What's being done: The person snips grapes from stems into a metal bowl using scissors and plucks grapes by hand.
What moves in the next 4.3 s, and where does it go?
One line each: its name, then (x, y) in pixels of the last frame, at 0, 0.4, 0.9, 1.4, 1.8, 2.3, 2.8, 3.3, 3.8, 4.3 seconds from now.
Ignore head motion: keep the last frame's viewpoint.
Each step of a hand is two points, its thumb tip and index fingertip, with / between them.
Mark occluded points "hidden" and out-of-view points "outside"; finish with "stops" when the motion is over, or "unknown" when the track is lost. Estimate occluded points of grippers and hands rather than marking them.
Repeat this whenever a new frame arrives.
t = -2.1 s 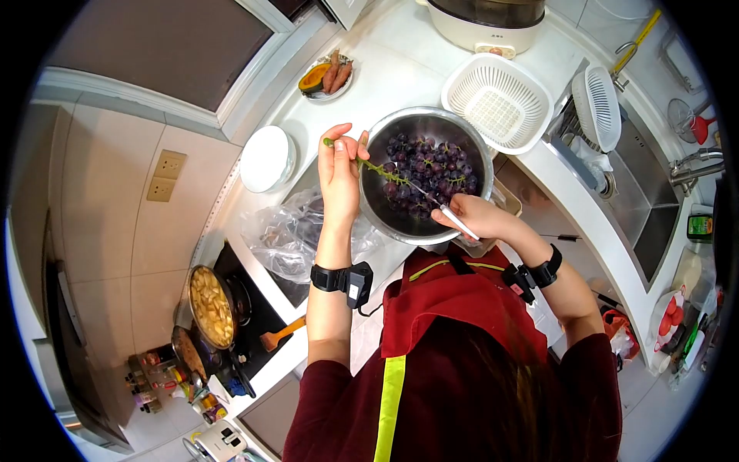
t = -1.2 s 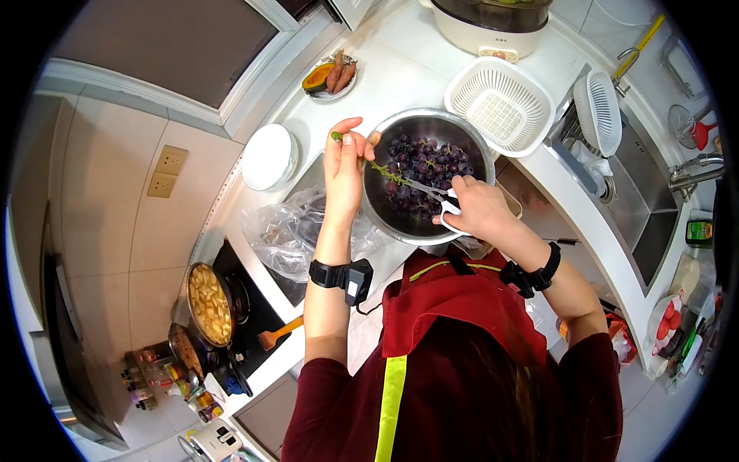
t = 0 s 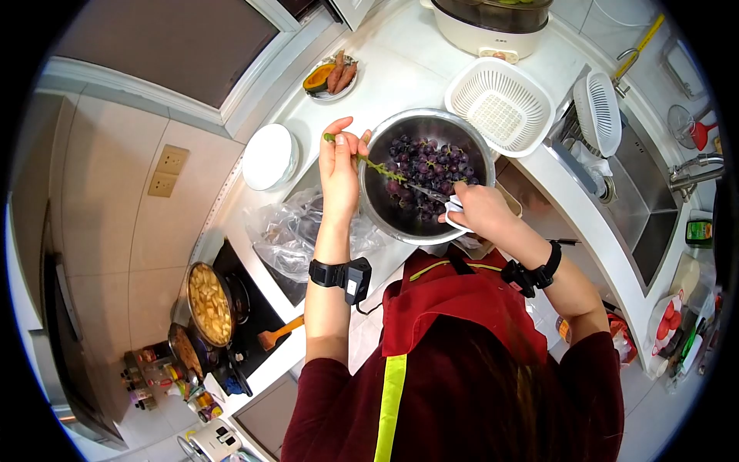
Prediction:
green grape stem: (371, 164) (367, 161) (370, 163) (380, 163) (386, 165) (408, 169) (537, 232) hidden hidden hidden
white-handled scissors: (446, 201) (450, 202) (442, 205) (438, 201) (437, 202) (514, 189) (558, 218) (555, 225) (510, 227) (518, 213)
left hand: (342, 134)/(352, 120) (338, 137)/(344, 123) (348, 139)/(355, 128) (359, 139)/(367, 129) (365, 140)/(374, 130) (384, 144)/(394, 139) (529, 230)/(548, 223) (482, 237)/(492, 227) (471, 231)/(475, 221) (478, 244)/(477, 234)
right hand: (442, 219)/(464, 199) (443, 219)/(469, 203) (434, 219)/(460, 212) (427, 211)/(455, 208) (427, 211)/(455, 209) (504, 198)/(523, 199) (551, 226)/(565, 225) (549, 233)/(564, 229) (502, 225)/(514, 231) (509, 208)/(520, 227)

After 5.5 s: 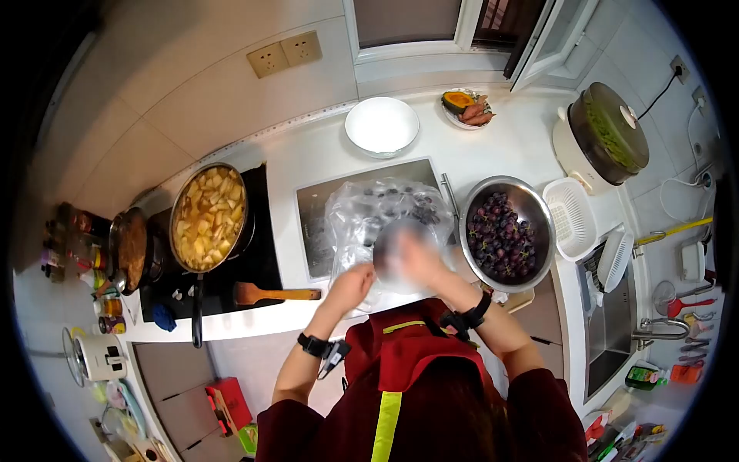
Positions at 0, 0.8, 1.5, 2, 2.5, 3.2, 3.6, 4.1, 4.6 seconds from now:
white-handled scissors: hidden (455, 200) (442, 212) (438, 211) (447, 222) (447, 234) (439, 281) hidden hidden
bunch of purple grapes: (398, 237) (406, 228) (402, 231) (400, 234) (402, 227) (409, 211) (397, 184) (364, 169) (355, 161)
clear plastic bag: (381, 229) (395, 201) (415, 195) stops
left hand: (373, 277)/(375, 265) (396, 220)/(397, 210) (398, 207)/(398, 195) (412, 212)/(412, 202) (403, 200)/(401, 194) (404, 193)/(405, 186) (396, 172)/(393, 163) (353, 157)/(355, 147) (342, 150)/(340, 140)
right hand: (385, 263)/(401, 242) (448, 211)/(465, 198) (431, 221)/(445, 217) (431, 221)/(444, 216) (438, 231)/(451, 227) (438, 245)/(450, 233) (446, 294)/(447, 281) (430, 285)/(431, 271) (431, 269)/(427, 257)

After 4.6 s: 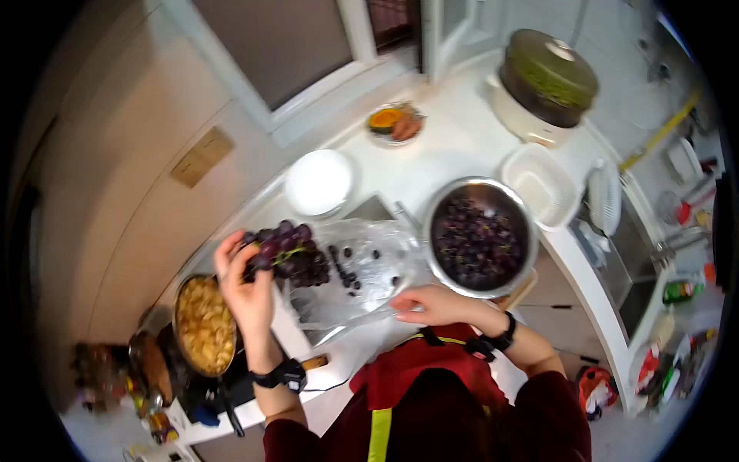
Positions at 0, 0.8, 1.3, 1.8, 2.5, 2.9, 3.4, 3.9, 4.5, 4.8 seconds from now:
bunch of purple grapes: (289, 253) (404, 255) (530, 225) (363, 292) (274, 329) (278, 313) (284, 303) (291, 302) (328, 284) (326, 287)
handful of loose grapes: (346, 274) (346, 274) (346, 274) (346, 274) (334, 264) (334, 262) hidden hidden (478, 228) (467, 219)
left hand: (266, 258)/(260, 250) (384, 251)/(378, 245) (518, 218)/(513, 219) (337, 300)/(329, 293) (269, 336)/(257, 333) (272, 321)/(261, 316) (278, 310)/(268, 306) (283, 308)/(271, 303) (310, 287)/(302, 282) (309, 290)/(300, 285)
right hand: (402, 318)/(397, 304) (449, 252)/(435, 246) (539, 244)/(509, 246) (447, 287)/(431, 290) (342, 284)/(334, 268) (340, 280)/(330, 267) (343, 272)/(334, 266) (347, 273)/(341, 261) (465, 232)/(465, 225) (462, 224)/(466, 209)

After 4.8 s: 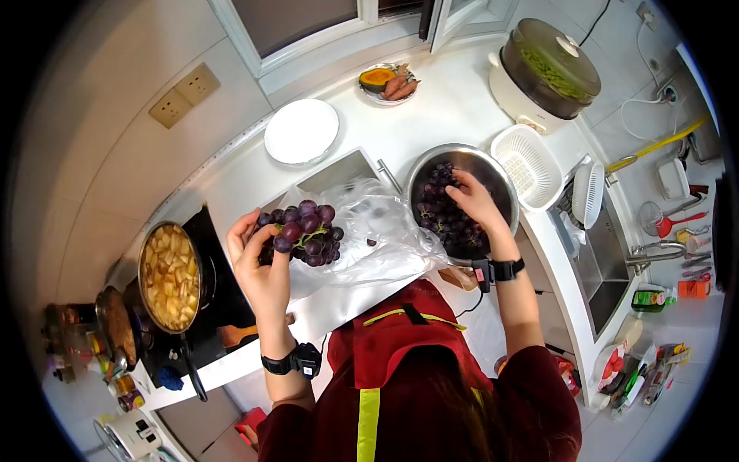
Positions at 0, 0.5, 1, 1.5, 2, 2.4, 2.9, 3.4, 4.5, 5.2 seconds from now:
bunch of purple grapes: (304, 232) (282, 242) (281, 239) (288, 236) (292, 239) (292, 241) (302, 236) (310, 238) (265, 259) (263, 258)
clear plastic bag: (372, 233) (348, 227) (341, 207) (338, 223) stops
single dark grape: hidden (353, 210) (353, 210) hidden hidden hidden (368, 254) (475, 190) hidden hidden
single dark grape: (371, 241) (371, 241) (371, 241) (371, 241) (371, 241) (371, 241) (371, 241) (371, 241) (317, 232) hidden
left hand: (284, 234)/(276, 229) (270, 247)/(261, 240) (271, 243)/(261, 238) (279, 242)/(270, 236) (282, 246)/(274, 238) (284, 247)/(276, 239) (290, 240)/(283, 232) (294, 241)/(286, 233) (250, 265)/(240, 261) (249, 265)/(241, 261)
right hand: (448, 188)/(453, 175) (355, 202)/(354, 186) (347, 190)/(350, 181) (347, 216)/(351, 209) (348, 224)/(351, 215) (370, 219)/(374, 212) (371, 259)/(372, 246) (477, 178)/(476, 179) (321, 242)/(315, 236) (320, 257)/(312, 245)

